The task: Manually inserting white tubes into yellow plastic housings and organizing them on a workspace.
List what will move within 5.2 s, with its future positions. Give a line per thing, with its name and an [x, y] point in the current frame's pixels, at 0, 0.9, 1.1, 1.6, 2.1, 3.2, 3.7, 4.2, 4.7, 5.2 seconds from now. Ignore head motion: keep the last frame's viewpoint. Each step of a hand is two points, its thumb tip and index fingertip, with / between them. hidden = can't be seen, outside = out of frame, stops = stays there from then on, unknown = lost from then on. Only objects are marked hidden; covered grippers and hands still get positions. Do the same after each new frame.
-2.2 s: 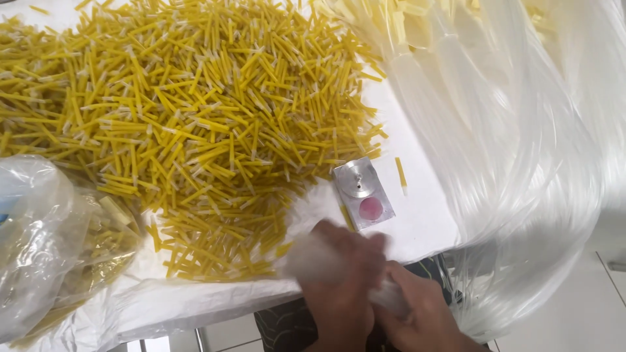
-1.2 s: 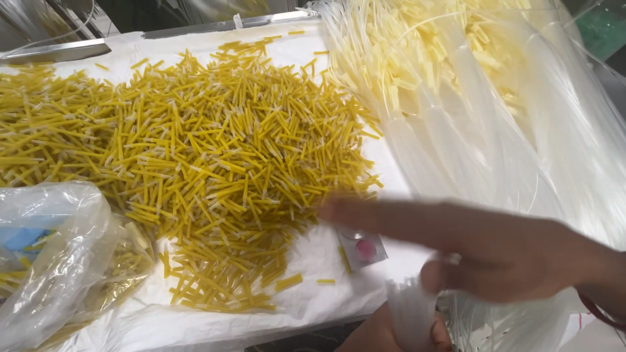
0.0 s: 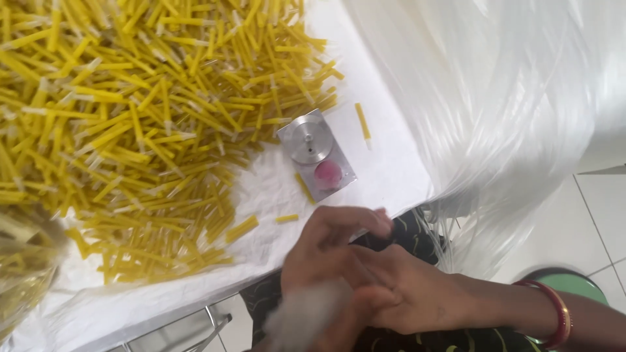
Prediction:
bundle of translucent white tubes: [305, 318] [383, 222] [421, 183] [422, 170] [433, 171] [420, 188] [450, 228] [422, 247] [390, 221] [391, 227]
yellow housing with clear tip: hidden hidden hidden hidden hidden [288, 214] [322, 244] [325, 240] [331, 246] hidden
left hand: [373, 316]/[362, 295] [328, 246]/[323, 241] [291, 216]/[290, 209] [199, 80]/[172, 76] [301, 216]/[280, 213] [287, 220]/[277, 206] [320, 246]/[312, 229] [319, 245]/[313, 232] [321, 253]/[317, 240] [321, 266]/[325, 246]
right hand: [358, 319]/[338, 262] [369, 255]/[368, 239] [390, 215]/[380, 206] [390, 194]/[385, 186] [395, 190]/[386, 185] [373, 208]/[375, 197] [383, 246]/[376, 230] [364, 259]/[356, 247] [352, 251]/[344, 244] [359, 261]/[349, 253]

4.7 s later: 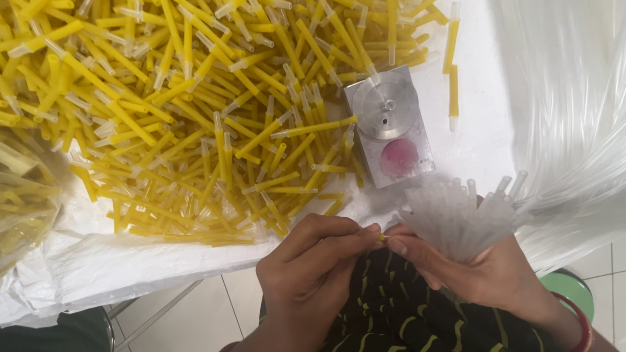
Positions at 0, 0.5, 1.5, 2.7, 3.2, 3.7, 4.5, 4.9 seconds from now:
bundle of translucent white tubes: [462, 223] [456, 228] [554, 211] [466, 234] [445, 232] [447, 293] [550, 240] [501, 282]
yellow housing with clear tip: hidden hidden [337, 210] [375, 255] hidden hidden hidden hidden
yellow housing with clear tip: hidden hidden hidden hidden hidden hidden [327, 221] [369, 242]
left hand: [371, 246]/[372, 232] [364, 259]/[378, 239] [328, 252]/[334, 232] [364, 259]/[367, 250] [360, 271]/[368, 255] [369, 290]/[372, 270] [348, 246]/[350, 223] [365, 245]/[359, 231]
right hand: [403, 246]/[393, 235] [405, 256]/[394, 245] [456, 215]/[464, 205] [399, 255]/[391, 241] [395, 268]/[385, 264] [409, 295]/[404, 279] [445, 233]/[441, 215] [412, 244]/[407, 231]

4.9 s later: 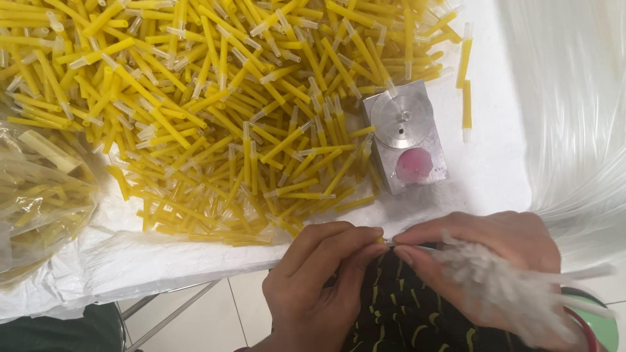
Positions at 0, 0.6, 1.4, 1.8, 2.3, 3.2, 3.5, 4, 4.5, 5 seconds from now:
bundle of translucent white tubes: [507, 284] [486, 236] [458, 247] [488, 272] [547, 196] [503, 252] [503, 233] [468, 229] [462, 233] [507, 240]
yellow housing with clear tip: hidden hidden hidden hidden hidden [396, 238] [398, 239] [393, 237] [385, 262] [378, 286]
left hand: [375, 243]/[370, 229] [377, 255]/[377, 242] [355, 290]/[367, 278] [373, 285]/[373, 268] [291, 213]/[301, 195] [379, 244]/[383, 234] [379, 245]/[387, 234] [380, 248]/[388, 236] [372, 256]/[382, 245] [361, 304]/[368, 290]
right hand: [420, 245]/[416, 233] [410, 256]/[400, 244] [415, 258]/[409, 255] [418, 291]/[410, 270] [455, 199]/[460, 188] [414, 250]/[411, 235] [413, 242]/[405, 234] [408, 245]/[404, 236] [404, 251]/[397, 246] [419, 250]/[409, 245]

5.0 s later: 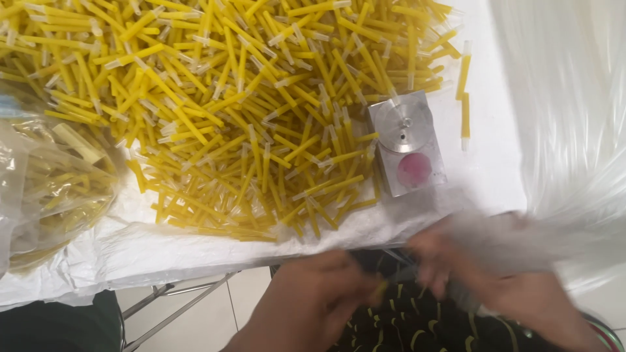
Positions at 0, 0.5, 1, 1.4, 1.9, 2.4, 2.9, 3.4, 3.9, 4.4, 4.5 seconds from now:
bundle of translucent white tubes: [504, 244] [545, 226] [552, 237] [541, 231] [467, 199] [482, 201] [478, 201] [491, 219] [425, 292] [503, 243] [556, 212]
yellow housing with clear tip: hidden hidden [386, 207] [401, 210] [394, 214] [396, 214] [399, 220] [405, 237] hidden hidden hidden
left hand: [363, 305]/[370, 291] [345, 225]/[353, 200] [383, 212]/[379, 191] [394, 218]/[390, 204] [378, 219]/[386, 214] [385, 222]/[389, 211] [392, 233]/[390, 224] [394, 244]/[399, 233] [368, 272]/[381, 260] [358, 243]/[362, 227] [328, 225]/[331, 205]
right hand: [420, 254]/[411, 250] [439, 235]/[446, 222] [445, 225]/[439, 206] [431, 224]/[431, 206] [414, 221]/[417, 204] [413, 217]/[415, 215] [415, 221]/[416, 217] [422, 237]/[418, 236] [421, 268]/[414, 260] [435, 250]/[432, 234] [453, 232]/[453, 217]

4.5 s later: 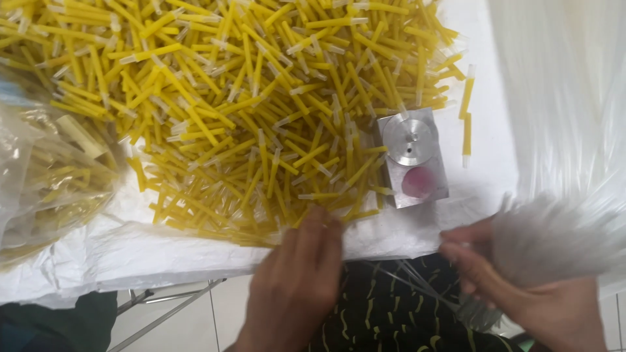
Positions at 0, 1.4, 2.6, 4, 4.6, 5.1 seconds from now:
bundle of translucent white tubes: [550, 242] [473, 244] [460, 285] [495, 285] [473, 240] [454, 239]
yellow housing with clear tip: hidden [396, 254] hidden outside [378, 334] [379, 341]
left hand: [327, 247]/[332, 227] [385, 260]/[397, 252] [381, 276]/[379, 263] [395, 255]/[396, 241] [389, 255]/[397, 243] [380, 263]/[393, 251]
right hand: [450, 258]/[450, 243] [409, 257]/[406, 251] [416, 302]/[403, 276] [414, 261]/[421, 247] [414, 255]/[407, 236] [406, 266]/[397, 255]

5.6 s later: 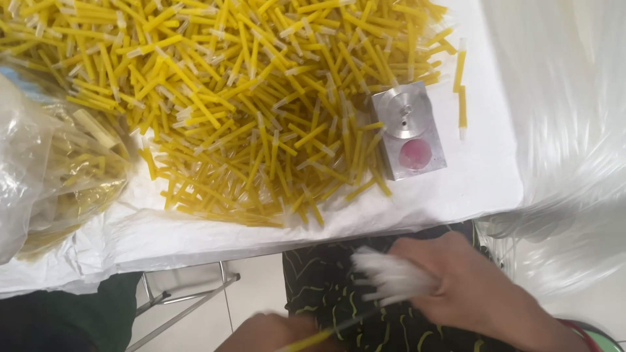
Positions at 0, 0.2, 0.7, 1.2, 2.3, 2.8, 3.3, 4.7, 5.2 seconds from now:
bundle of translucent white tubes: [393, 277] [382, 285] [448, 258] [556, 219] [471, 223] [478, 228] [511, 233] [500, 195] [521, 239]
yellow housing with clear tip: hidden hidden hidden hidden [393, 225] [402, 229] hidden [387, 257] [428, 334]
yellow housing with clear tip: hidden hidden hidden hidden hidden hidden hidden [369, 207] [400, 217]
left hand: [308, 342]/[316, 339] [346, 298]/[352, 270] [343, 315]/[343, 294] [344, 217]/[351, 197] [379, 229]/[389, 215] [393, 237]/[398, 228] [367, 274]/[371, 261] [359, 225]/[376, 195] [396, 223]/[394, 207]
right hand: [409, 286]/[393, 265] [391, 302]/[376, 283] [417, 287]/[411, 262] [451, 231]/[453, 218] [407, 233]/[406, 226] [417, 235]/[405, 235] [431, 231]/[426, 234] [449, 194]/[451, 183] [431, 230]/[426, 213]

